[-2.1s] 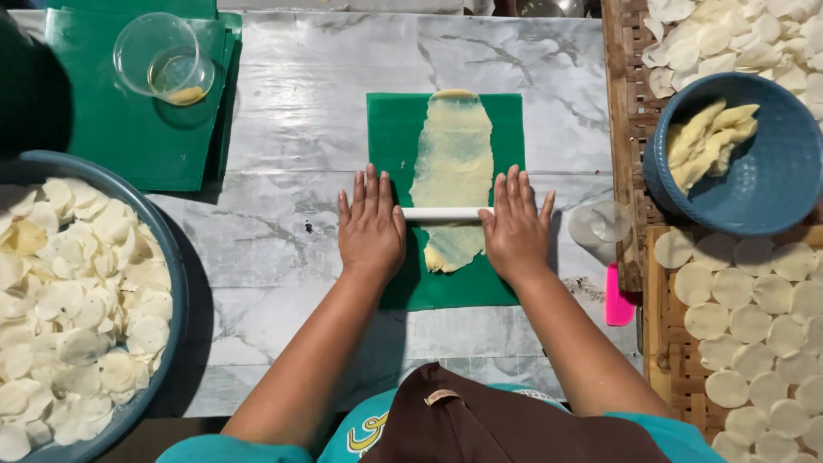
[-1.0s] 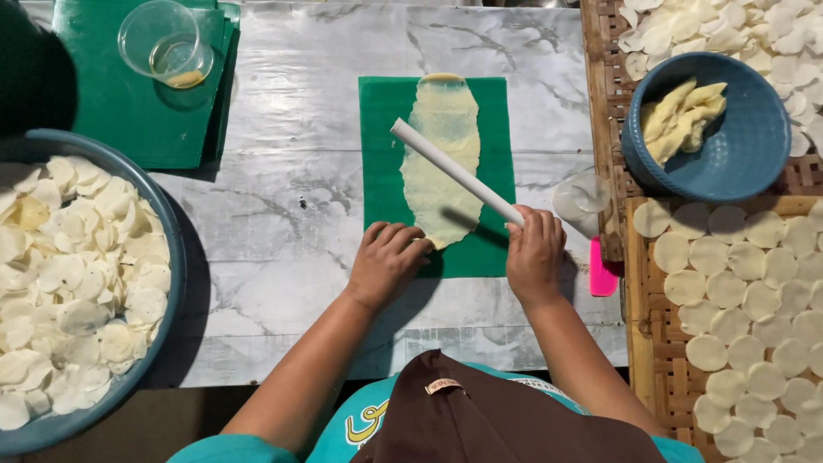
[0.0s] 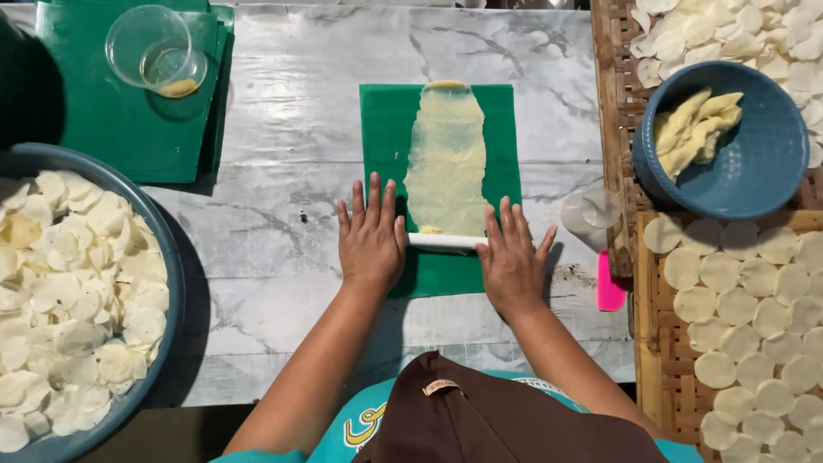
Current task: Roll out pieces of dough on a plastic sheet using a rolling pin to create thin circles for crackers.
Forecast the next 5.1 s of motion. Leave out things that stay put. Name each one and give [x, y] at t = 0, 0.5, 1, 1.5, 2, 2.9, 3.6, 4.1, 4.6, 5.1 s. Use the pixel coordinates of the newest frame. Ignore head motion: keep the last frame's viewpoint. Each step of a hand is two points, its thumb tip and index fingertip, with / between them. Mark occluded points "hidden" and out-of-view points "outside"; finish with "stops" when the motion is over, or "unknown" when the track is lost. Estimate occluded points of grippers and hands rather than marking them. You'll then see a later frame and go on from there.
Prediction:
white rolling pin: [446, 242] [444, 226] [442, 237] [441, 237] [441, 275] [439, 206] [446, 231] [446, 284] [424, 268] [314, 169]
left hand: [403, 219]/[391, 182] [402, 198]/[389, 161] [405, 196]/[385, 158] [401, 201]/[385, 163] [409, 277]/[392, 237] [405, 152]/[369, 117] [407, 179]/[388, 137] [410, 287]/[397, 248] [353, 307]/[356, 290] [312, 245]/[291, 220]
right hand: [479, 240]/[489, 208] [477, 212]/[487, 180] [470, 202]/[479, 167] [469, 204]/[480, 169] [474, 277]/[478, 239] [464, 155]/[483, 116] [473, 182]/[485, 146] [479, 287]/[480, 252] [552, 321]/[561, 300] [723, 127]/[716, 124]

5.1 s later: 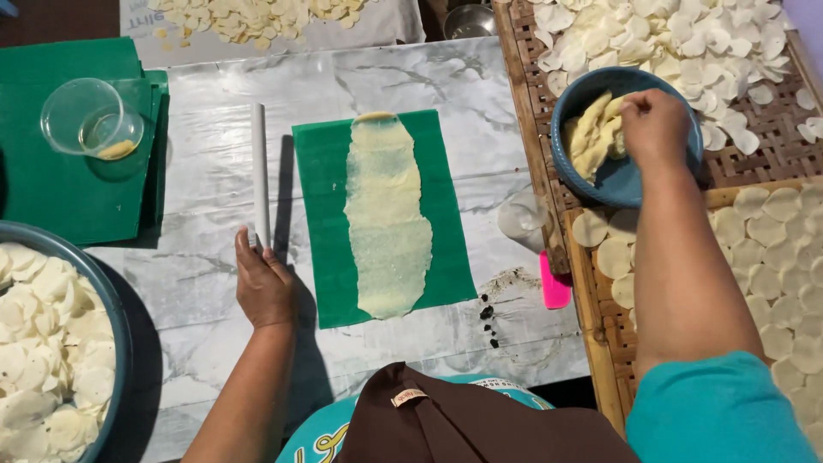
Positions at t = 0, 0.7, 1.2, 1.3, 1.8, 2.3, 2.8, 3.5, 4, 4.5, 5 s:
white rolling pin: [260, 183] [259, 172] [262, 175] [265, 176] [257, 179] [252, 176] [254, 177] [357, 212] [342, 205] [329, 202] [338, 208]
strip of yellow dough: hidden hidden [618, 88] [630, 105] [688, 105] [346, 238] [338, 216] [293, 205] stops
left hand: [265, 254]/[242, 231] [264, 245]/[247, 225] [266, 247]/[250, 228] [268, 247]/[251, 229] [263, 251]/[246, 233] [257, 246]/[240, 229] [259, 249]/[244, 229] [311, 225]/[325, 207] [286, 209]/[292, 187] [289, 190]/[276, 160] [299, 199]/[286, 168]
right hand: [630, 106]/[625, 104] [584, 89]/[620, 104] [606, 94]/[635, 85] [609, 113]/[670, 62] [683, 88]/[731, 45] [347, 243]/[350, 213] [331, 211]/[332, 173] [385, 206]/[399, 182] [377, 218]/[364, 192] [353, 194]/[368, 159] [359, 203]/[380, 166]

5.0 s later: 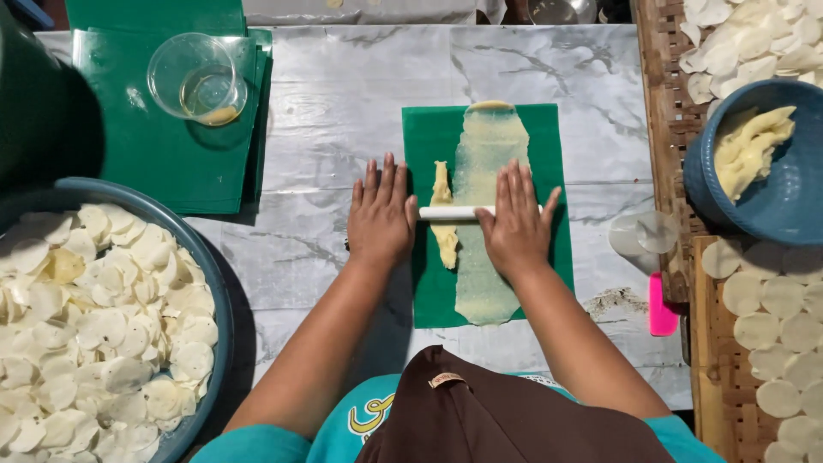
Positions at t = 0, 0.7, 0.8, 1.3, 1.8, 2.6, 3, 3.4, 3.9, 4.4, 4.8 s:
white rolling pin: [453, 212] [449, 243] [448, 229] [447, 238] [440, 227] [443, 252] [438, 224] [442, 265] [447, 215] [452, 245] [455, 243]
left hand: [416, 199]/[403, 165] [415, 243]/[413, 208] [417, 217]/[408, 184] [408, 229]/[397, 194] [408, 213]/[396, 177] [405, 249]/[395, 220] [399, 187]/[382, 155] [394, 275]/[404, 251] [403, 169]/[390, 135] [418, 237]/[406, 201] [418, 201]/[400, 171]
right hand: [476, 208]/[501, 172] [473, 253]/[482, 216] [473, 223]/[485, 189] [474, 239]/[492, 203] [467, 222]/[483, 181] [484, 260]/[477, 238] [461, 195]/[475, 161] [481, 278]/[474, 253] [485, 159]/[503, 125] [483, 234]/[496, 200] [483, 195]/[495, 166]

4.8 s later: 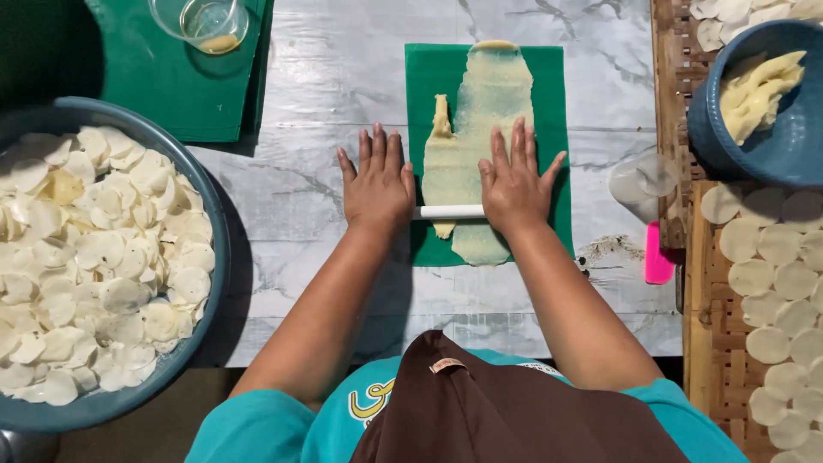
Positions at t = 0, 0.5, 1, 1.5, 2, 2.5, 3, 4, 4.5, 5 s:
white rolling pin: [449, 212] [453, 254] [457, 222] [444, 150] [439, 135] [432, 128] [440, 119] [438, 107] [454, 110] [451, 75]
left hand: [411, 165]/[393, 133] [421, 255]/[408, 214] [401, 225]/[415, 210] [412, 107]/[398, 73] [433, 104]/[410, 97] [428, 89]/[416, 63] [413, 105]/[401, 69] [412, 81]/[401, 43] [421, 93]/[407, 49] [405, 86]/[398, 50]
right hand: [480, 161]/[495, 130] [488, 253]/[494, 215] [502, 242]/[498, 215] [469, 124]/[492, 84] [465, 133]/[470, 121] [476, 150]/[465, 125] [460, 125]/[473, 88] [460, 90]/[485, 52] [458, 76]/[457, 42] [458, 89]/[464, 49]

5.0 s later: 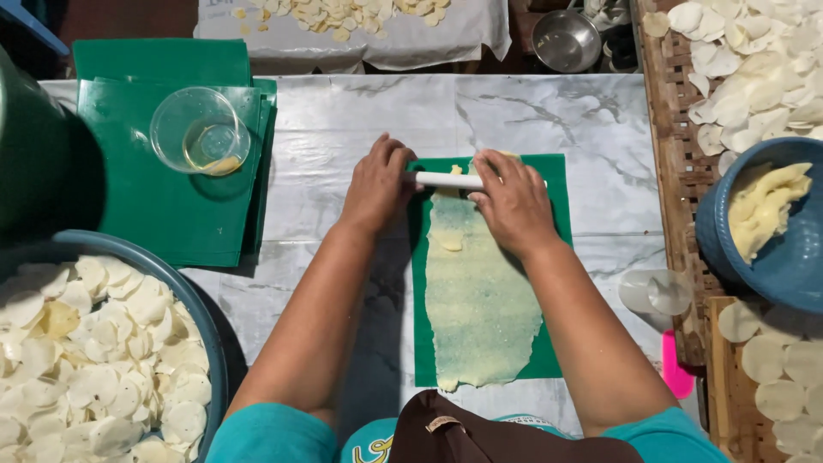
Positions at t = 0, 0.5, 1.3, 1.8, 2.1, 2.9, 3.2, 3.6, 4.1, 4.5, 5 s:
white rolling pin: [463, 181] [453, 181] [453, 157] [451, 209] [455, 179] [468, 165] [473, 164] [466, 166] [466, 190] [459, 183] [462, 152]
small scrap of dough: hidden hidden [455, 142] [455, 142] [455, 142] [499, 108] [474, 185] stops
left hand: [420, 188]/[412, 159] [430, 170]/[417, 136] [430, 177]/[418, 153] [420, 215]/[425, 190] [423, 152]/[416, 119] [429, 128]/[420, 82] [429, 124]/[417, 79] [434, 121]/[412, 83] [433, 159]/[411, 120] [433, 150]/[409, 116] [435, 102]/[416, 105]
right hand: [470, 196]/[475, 161] [468, 171]/[487, 135] [473, 123]/[486, 125] [491, 232]/[504, 194] [482, 166]/[513, 129] [491, 116]/[507, 100] [464, 194]/[474, 179] [514, 177]/[496, 159] [492, 196]/[505, 158] [487, 180]/[504, 144] [496, 107]/[519, 89]

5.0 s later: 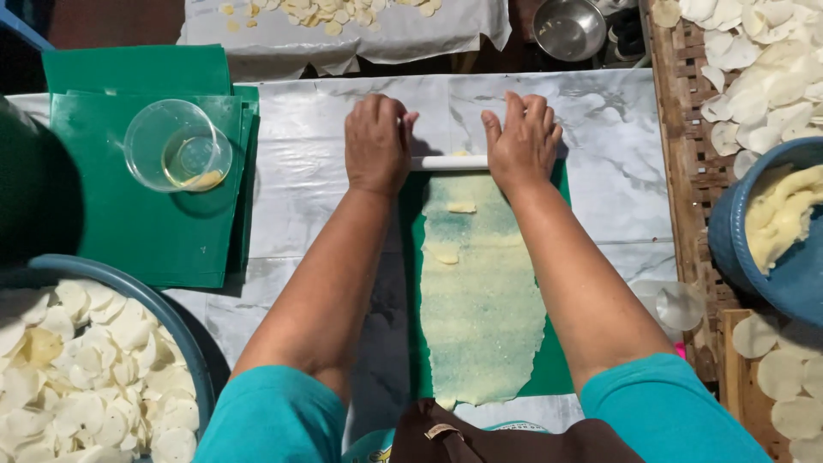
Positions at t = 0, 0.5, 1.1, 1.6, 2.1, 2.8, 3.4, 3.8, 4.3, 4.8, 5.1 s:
white rolling pin: [450, 163] [456, 185] [454, 226] [458, 249] [452, 274] [458, 298] [471, 315] [473, 324] [473, 379] [472, 437] [474, 407]
left hand: [419, 115]/[400, 118] [409, 188]/[411, 175] [410, 201]/[399, 162] [415, 193]/[389, 152] [415, 265]/[401, 227] [420, 286]/[406, 248] [428, 294]/[413, 254] [431, 278]/[406, 242] [430, 374]/[413, 336] [412, 446]/[422, 426] [406, 411]/[415, 396]
right hand: [483, 116]/[507, 97] [493, 196]/[501, 181] [489, 206]/[506, 171] [499, 190]/[524, 155] [483, 271]/[502, 235] [491, 280]/[502, 242] [504, 282]/[516, 246] [504, 274]/[521, 240] [507, 363]/[506, 326] [534, 443]/[517, 421] [544, 411]/[525, 388]

